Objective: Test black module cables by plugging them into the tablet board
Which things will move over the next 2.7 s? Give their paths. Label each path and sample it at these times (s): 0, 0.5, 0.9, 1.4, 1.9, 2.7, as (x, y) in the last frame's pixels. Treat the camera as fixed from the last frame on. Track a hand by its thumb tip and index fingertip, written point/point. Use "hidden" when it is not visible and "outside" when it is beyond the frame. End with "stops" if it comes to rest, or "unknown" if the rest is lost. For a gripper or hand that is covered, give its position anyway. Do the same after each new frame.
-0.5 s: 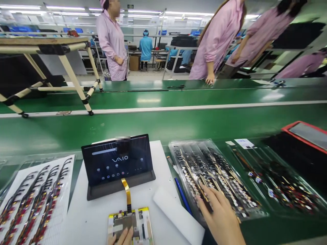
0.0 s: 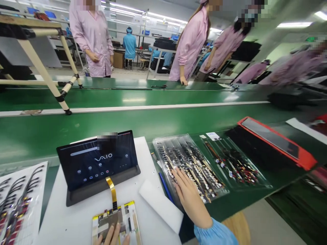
right hand: (175, 183)/(172, 170) (178, 197)/(173, 187) (170, 206)/(163, 197) (151, 211)/(146, 197) (136, 223)/(134, 234) (137, 225)/(136, 233)

